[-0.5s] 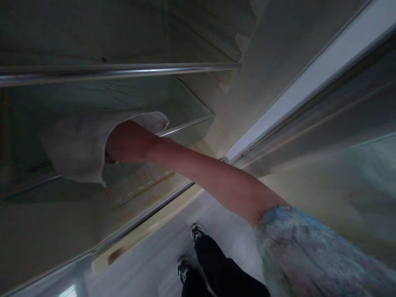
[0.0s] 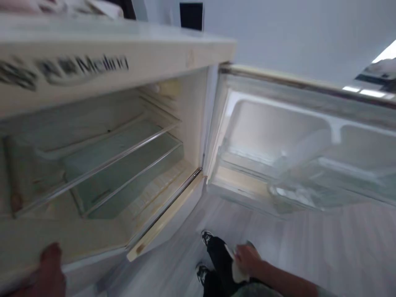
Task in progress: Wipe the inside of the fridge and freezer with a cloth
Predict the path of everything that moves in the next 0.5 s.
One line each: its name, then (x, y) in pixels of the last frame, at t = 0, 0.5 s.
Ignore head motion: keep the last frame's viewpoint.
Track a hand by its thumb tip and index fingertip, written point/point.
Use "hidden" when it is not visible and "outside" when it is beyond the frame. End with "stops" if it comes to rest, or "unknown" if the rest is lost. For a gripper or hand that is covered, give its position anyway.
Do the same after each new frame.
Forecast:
white cloth: (239, 267) (254, 243)
right hand: (235, 257)/(235, 257) (255, 232)/(257, 242)

